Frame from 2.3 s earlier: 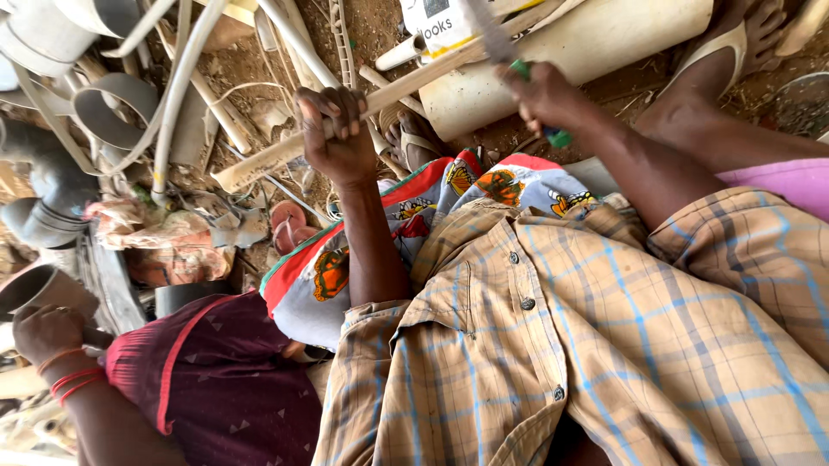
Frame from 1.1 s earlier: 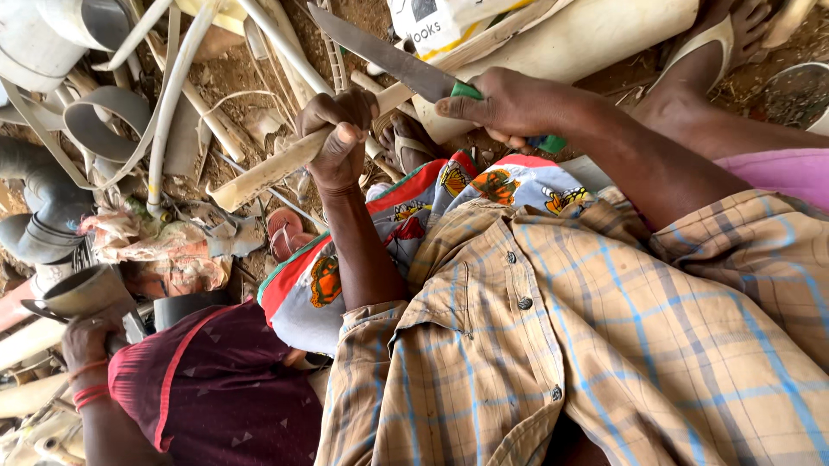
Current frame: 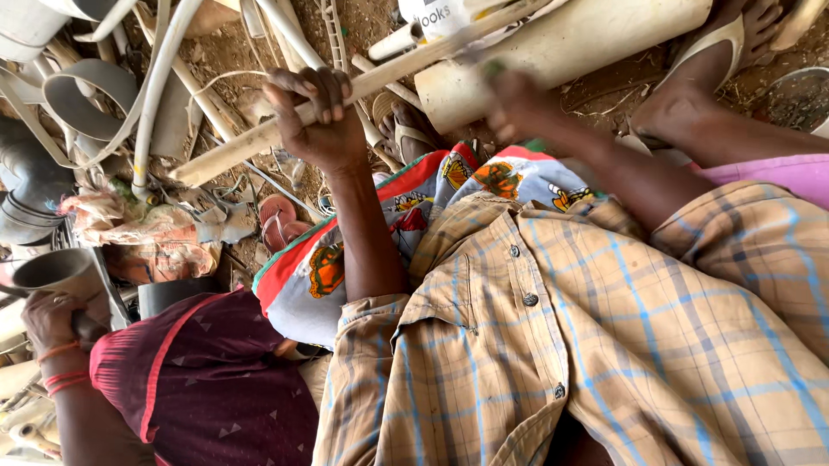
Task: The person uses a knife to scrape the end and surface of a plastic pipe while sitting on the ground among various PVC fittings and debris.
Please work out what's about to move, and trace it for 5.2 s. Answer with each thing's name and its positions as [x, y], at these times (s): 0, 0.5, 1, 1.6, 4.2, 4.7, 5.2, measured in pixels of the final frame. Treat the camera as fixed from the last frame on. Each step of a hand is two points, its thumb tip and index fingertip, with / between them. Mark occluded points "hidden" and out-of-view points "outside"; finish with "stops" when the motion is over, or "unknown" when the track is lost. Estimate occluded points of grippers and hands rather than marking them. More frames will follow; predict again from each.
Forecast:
green-handled knife: [475, 54] [483, 59] [508, 57] [540, 39] [523, 47] [482, 74] [481, 68]
long thin beige plastic pipe: [369, 80] [384, 87] [383, 90] [366, 75] hidden [368, 73] [356, 84]
left hand: [270, 95]/[308, 100] [293, 91]/[317, 96] [282, 97]/[301, 86] [330, 81]/[309, 56] unknown
right hand: [481, 88]/[481, 83] [485, 75]/[494, 101] [505, 78]/[511, 85] [520, 60]/[521, 69] [522, 77]/[528, 74] [497, 99]/[504, 98] [500, 91]/[511, 94]

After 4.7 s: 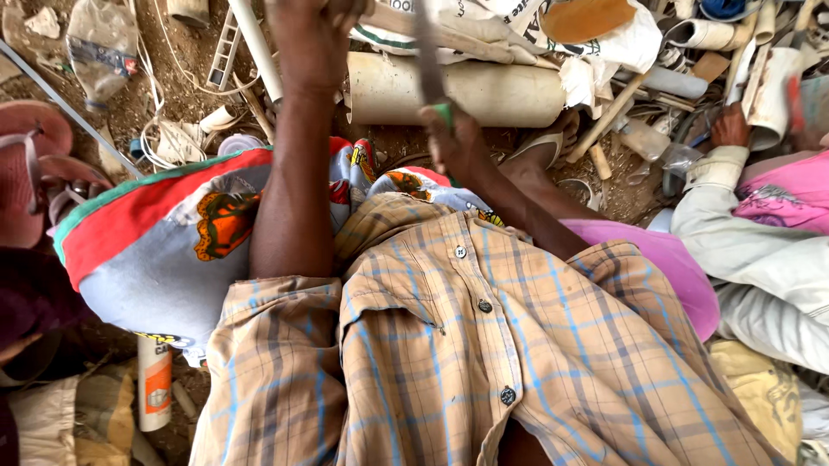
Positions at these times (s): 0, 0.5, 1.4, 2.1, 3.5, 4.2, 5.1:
green-handled knife: [433, 88] [429, 83] [404, 86] [460, 75] [401, 51] [386, 39] [433, 56]
long thin beige plastic pipe: [369, 16] [351, 17] [315, 19] [317, 18] outside outside outside
right hand: [443, 116]/[437, 119] [442, 111]/[440, 119] [417, 112]/[416, 113] [447, 91]/[446, 99] [396, 79]/[397, 89] [390, 73]/[387, 81] [440, 77]/[429, 111]

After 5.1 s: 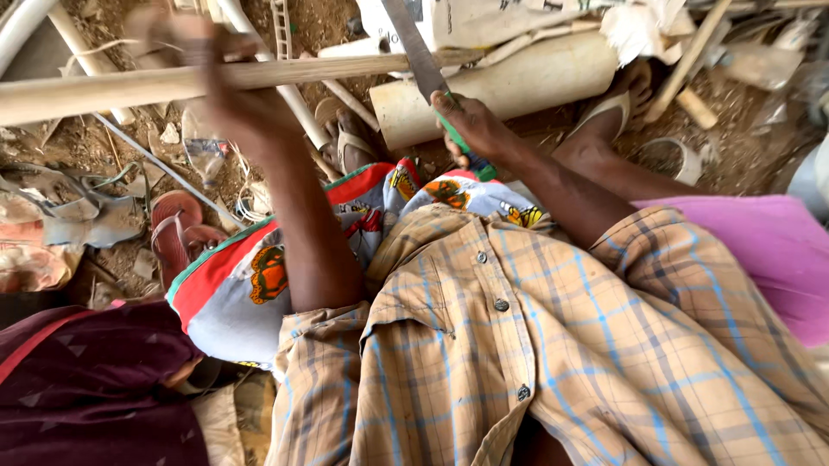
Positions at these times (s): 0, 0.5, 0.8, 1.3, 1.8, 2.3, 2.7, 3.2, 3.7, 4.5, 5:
green-handled knife: [430, 78] [406, 93] [439, 97] [429, 97] [398, 109] [389, 105] [403, 107] [391, 109] [427, 88] [471, 91] [454, 91]
long thin beige plastic pipe: [253, 75] [290, 91] [287, 95] [291, 91] [290, 96] [300, 91] [305, 91] [311, 92] [315, 94] [314, 93] [300, 96]
left hand: [205, 32]/[167, 21] [130, 71]/[171, 73] [134, 83]/[163, 69] [122, 73]/[167, 75] [107, 81]/[169, 87] [143, 68]/[200, 74] [165, 76]/[219, 86] [169, 89]/[225, 96] [176, 98]/[229, 102] [178, 72]/[221, 80] [182, 70]/[216, 88]
right hand: [439, 95]/[444, 126] [414, 119]/[424, 125] [436, 116]/[431, 116] [435, 117]/[439, 122] [422, 132]/[432, 133] [408, 137]/[415, 141] [417, 131]/[418, 135] [402, 130]/[407, 140] [435, 113]/[440, 130] [464, 108]/[472, 125] [445, 117]/[461, 121]

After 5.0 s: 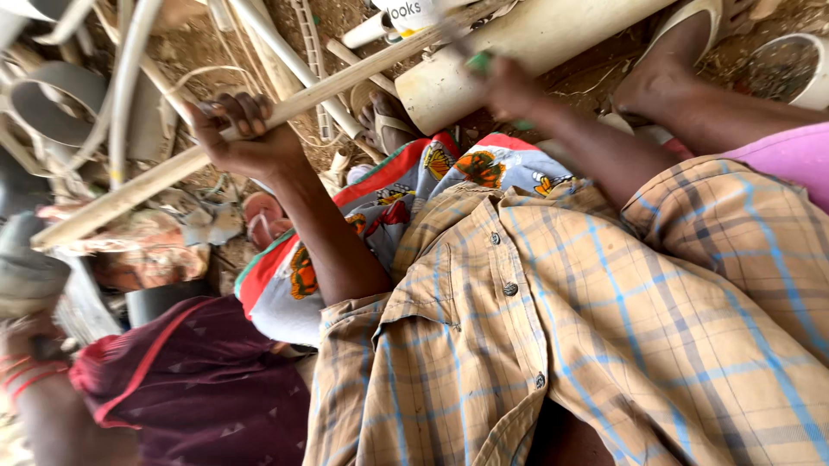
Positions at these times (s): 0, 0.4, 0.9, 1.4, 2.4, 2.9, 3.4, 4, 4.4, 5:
green-handled knife: [464, 45] [475, 30] [411, 49] [420, 33] [417, 55] [419, 50] [438, 38] [508, 32] [473, 43] [510, 42]
long thin beige plastic pipe: [295, 105] [284, 98] [269, 117] [271, 93] [279, 109] [284, 113] [292, 120] [274, 114] stops
left hand: [187, 114]/[218, 122] [177, 106]/[215, 113] [42, 251]/[106, 224] [94, 178]/[159, 157] [114, 195]/[168, 175] [121, 211]/[173, 176] [164, 231]/[204, 183] [99, 185]/[156, 169] [96, 181]/[139, 163] [104, 162]/[118, 160]
right hand: [457, 79]/[479, 75] [471, 62]/[491, 63] [421, 89]/[442, 74] [437, 56]/[442, 58] [428, 77]/[430, 84] [432, 67]/[440, 76] [445, 56]/[454, 64] [467, 31]/[475, 38] [455, 52]/[461, 51] [454, 55]/[456, 59]

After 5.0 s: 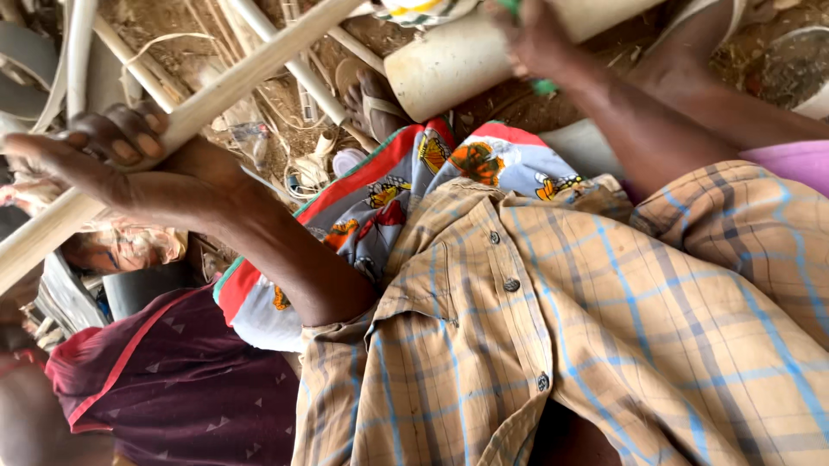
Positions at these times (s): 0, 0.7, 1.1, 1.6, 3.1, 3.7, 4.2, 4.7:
green-handled knife: [508, 6] [419, 15] [394, 21] [419, 15] [481, 4] [405, 49] [403, 19] [394, 28]
long thin beige plastic pipe: [233, 85] [220, 83] [222, 73] [229, 82] [244, 84] [233, 135] [213, 136] [197, 139]
left hand: [33, 153]/[52, 149] [52, 152]/[41, 127] [60, 147]/[50, 126] [50, 148]/[96, 143] [50, 175]/[104, 162] [145, 146]/[190, 165] [108, 162]/[146, 171] [89, 171]/[143, 181]
right hand: [446, 21]/[448, 25] [423, 35]/[437, 38] [417, 54]/[431, 53] [434, 31]/[447, 20] [455, 15]/[462, 2] [420, 60]/[433, 82] [416, 43]/[410, 43] [406, 48]/[404, 50]

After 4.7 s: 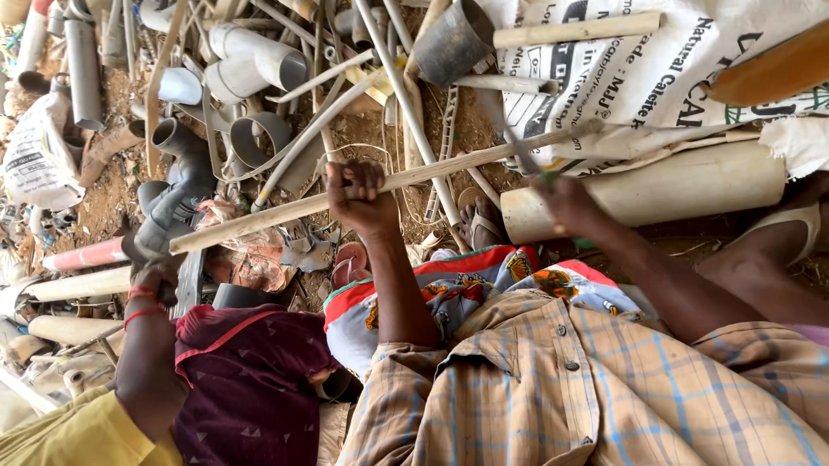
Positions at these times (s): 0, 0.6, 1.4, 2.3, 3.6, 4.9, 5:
green-handled knife: [535, 175] [538, 168] [579, 154] [579, 156] [577, 160] [563, 153] [572, 152]
long thin beige plastic pipe: [395, 181] [402, 181] [404, 175] [420, 169] [387, 189] [359, 197] [362, 194]
left hand: [330, 172]/[350, 191] [325, 174]/[343, 190] [316, 171]/[341, 179] [327, 178]/[357, 183] [367, 197]/[397, 191] [341, 187]/[360, 178] [335, 182]/[356, 174]
right hand: [539, 189]/[535, 191] [534, 190]/[552, 199] [572, 172]/[577, 189] [570, 170]/[571, 179] [577, 185]/[581, 193] [562, 178]/[579, 195] [561, 169]/[581, 191]

